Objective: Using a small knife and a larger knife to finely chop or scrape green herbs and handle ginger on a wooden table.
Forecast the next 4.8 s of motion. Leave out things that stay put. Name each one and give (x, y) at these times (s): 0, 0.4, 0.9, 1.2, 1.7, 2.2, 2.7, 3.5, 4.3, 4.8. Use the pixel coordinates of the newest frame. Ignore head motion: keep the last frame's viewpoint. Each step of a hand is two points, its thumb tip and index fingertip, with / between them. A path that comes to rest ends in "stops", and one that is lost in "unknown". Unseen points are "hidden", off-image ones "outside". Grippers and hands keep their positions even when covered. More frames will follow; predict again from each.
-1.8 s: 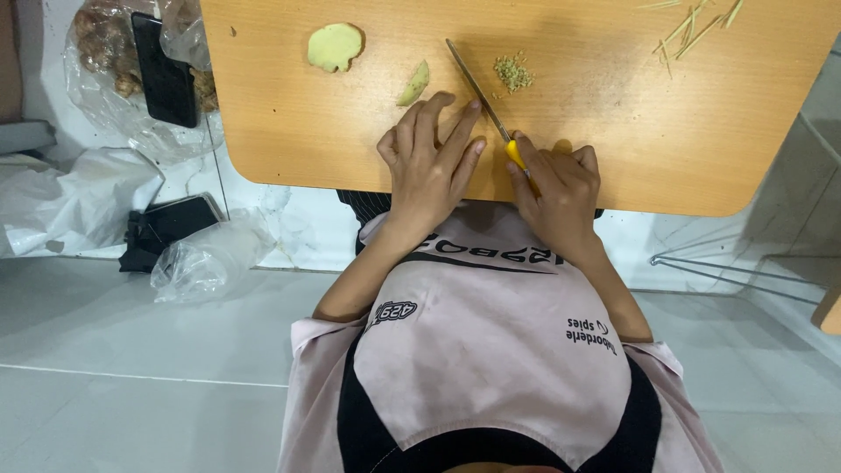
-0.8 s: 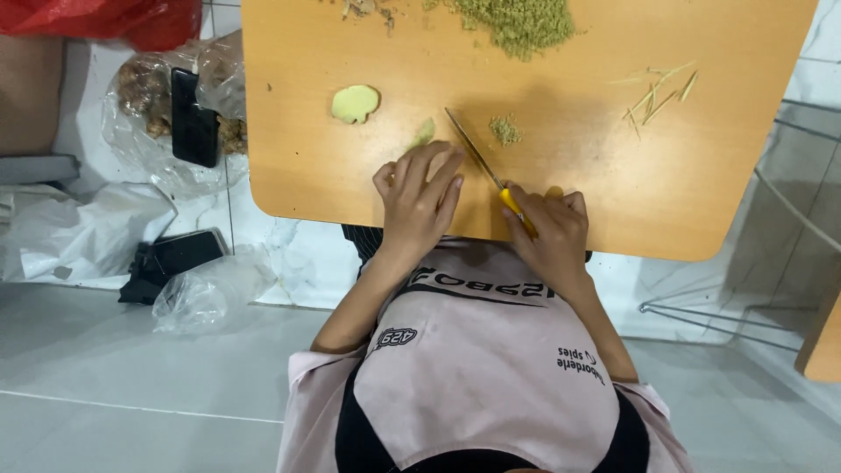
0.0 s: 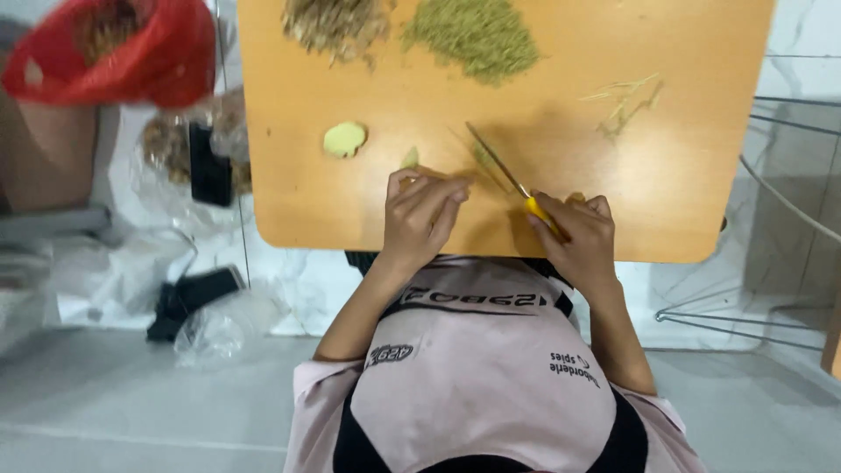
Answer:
yellow-handled knife: (516, 185) (624, 185) (685, 170) (681, 164) (685, 159) (669, 159) (552, 168) (493, 188) (487, 172) (488, 178)
left hand: (462, 190)/(473, 184) (590, 103)/(605, 89) (627, 79)/(647, 77) (637, 89)/(641, 99) (636, 82)/(665, 66) (564, 130)/(571, 122) (450, 162)/(462, 154) (452, 169)/(454, 171) (456, 175)/(461, 159) (457, 176)/(465, 162)
right hand: (528, 210)/(533, 195) (616, 220)/(623, 205) (660, 207)/(667, 193) (656, 203)/(667, 186) (659, 199)/(666, 182) (643, 199)/(653, 182) (553, 205)/(561, 187) (512, 214)/(511, 199) (505, 199)/(504, 182) (503, 201)/(502, 186)

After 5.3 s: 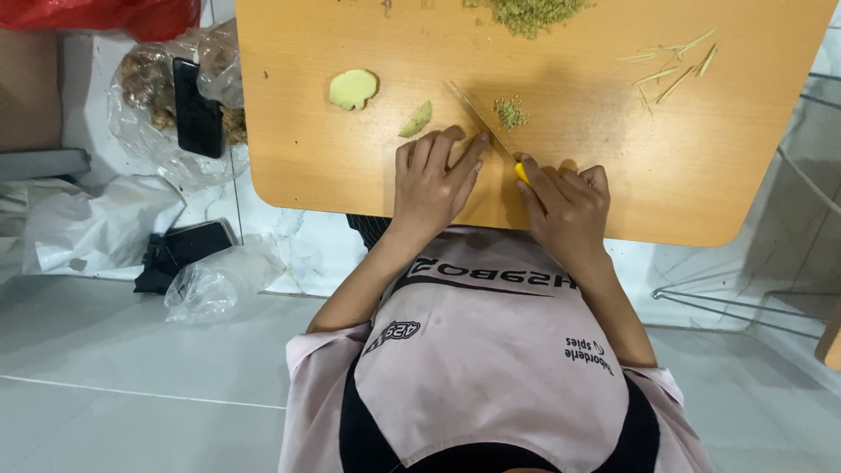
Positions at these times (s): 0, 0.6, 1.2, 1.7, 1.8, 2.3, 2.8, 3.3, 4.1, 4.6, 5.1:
yellow-handled knife: (503, 150) (503, 153) (502, 140) (497, 146) (496, 146) (502, 131) (500, 147) (498, 140) (503, 140) (491, 138) (497, 147)
right hand: (521, 174)/(519, 161) (521, 182)/(518, 164) (517, 167)/(515, 149) (515, 174)/(514, 157) (513, 174)/(511, 157) (516, 159)/(518, 140) (515, 175)/(516, 158) (512, 168)/(513, 149) (517, 168)/(517, 149) (503, 163)/(503, 146) (511, 171)/(511, 155)

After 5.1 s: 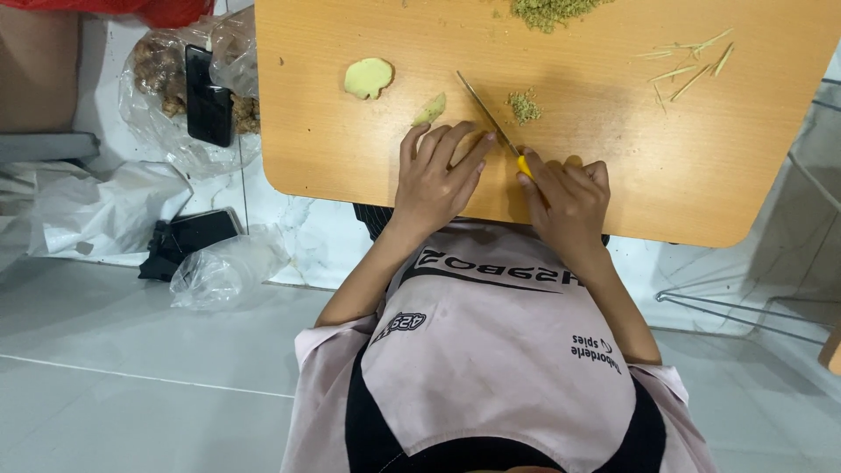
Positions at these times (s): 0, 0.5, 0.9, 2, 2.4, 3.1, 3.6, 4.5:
yellow-handled knife: (507, 142) (505, 145) (508, 137) (503, 152) (501, 142) (518, 147) (523, 157) (592, 143)
left hand: (483, 156)/(492, 138) (481, 152)/(492, 140) (482, 155)/(492, 141) (481, 158)/(492, 146) (479, 156)/(490, 145) (485, 160)/(488, 139) (499, 160)/(499, 130) (530, 107)/(533, 97)
right hand: (520, 167)/(521, 150) (521, 173)/(521, 156) (521, 164)/(523, 143) (522, 181)/(520, 163) (516, 171)/(514, 151) (535, 173)/(537, 154) (540, 187)/(541, 165) (579, 188)/(595, 169)

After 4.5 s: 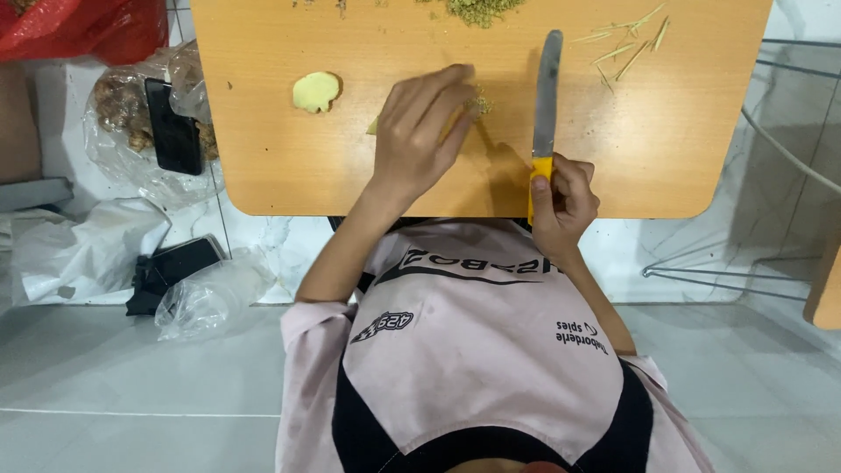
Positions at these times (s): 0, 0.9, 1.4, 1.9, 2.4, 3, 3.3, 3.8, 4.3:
yellow-handled knife: (543, 131) (488, 127) (491, 122) (535, 142) (520, 136) (512, 133) (517, 129) stops
narrow ginger wedge slice: (374, 126) (374, 126) (374, 126) (374, 126) (374, 126) (374, 126) (374, 126) (358, 116) (345, 107)
left hand: (474, 103)/(475, 93) (619, 42)/(621, 52) (649, 43)/(651, 58) (422, 139)/(423, 123) (417, 150)/(424, 147) (418, 144)/(426, 137) (413, 144)/(424, 138) (383, 129)/(393, 126) (348, 129)/(355, 127)
right hand: (536, 176)/(549, 155) (507, 177)/(510, 174) (512, 174)/(513, 172) (538, 174)/(536, 158) (518, 168)/(527, 152) (498, 172)/(520, 152) (505, 167)/(525, 151) stops

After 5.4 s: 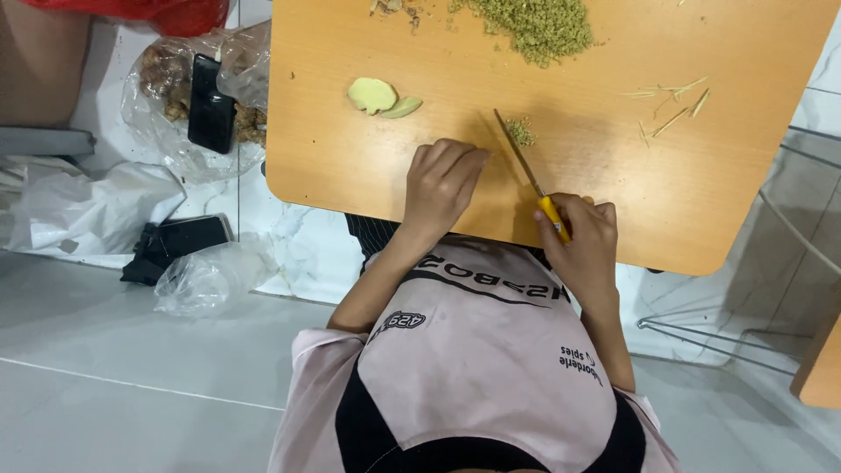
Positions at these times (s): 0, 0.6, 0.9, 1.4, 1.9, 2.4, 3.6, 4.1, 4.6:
left hand: (484, 154)/(491, 152) (494, 147)/(498, 147) (502, 152)/(505, 150) (499, 153)/(502, 152) (490, 153)/(504, 149) (489, 159)/(508, 150) stops
right hand: (539, 208)/(548, 202) (556, 205)/(559, 182) (552, 205)/(551, 178) (548, 207)/(542, 180) (547, 207)/(534, 183) (546, 195)/(535, 168) (543, 210)/(532, 186) (553, 202)/(545, 177) (542, 203)/(529, 177)

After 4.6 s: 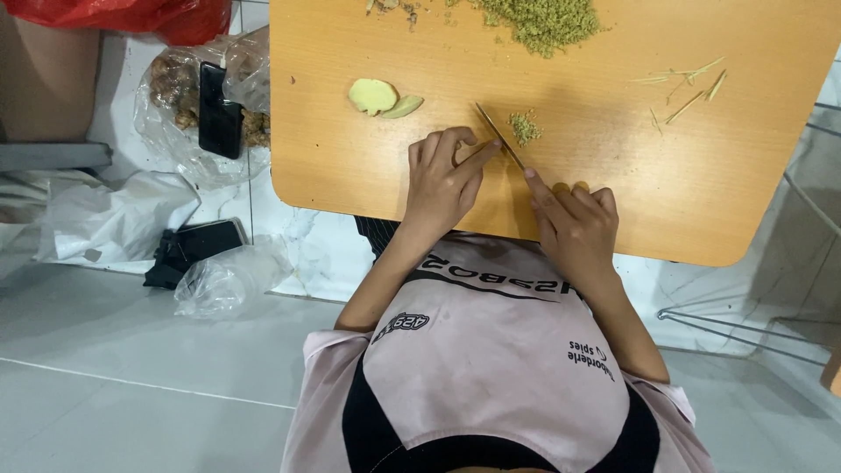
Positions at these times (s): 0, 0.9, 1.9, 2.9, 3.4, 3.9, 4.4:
yellow-handled knife: (522, 167) (522, 171) (526, 166) (524, 168) (520, 168) (509, 150) (518, 157)
right hand: (537, 193)/(521, 168) (536, 195)/(523, 172) (540, 194)/(532, 168) (537, 192)/(526, 168) (532, 191)/(520, 167) (521, 172)/(509, 149) (531, 179)/(519, 154)

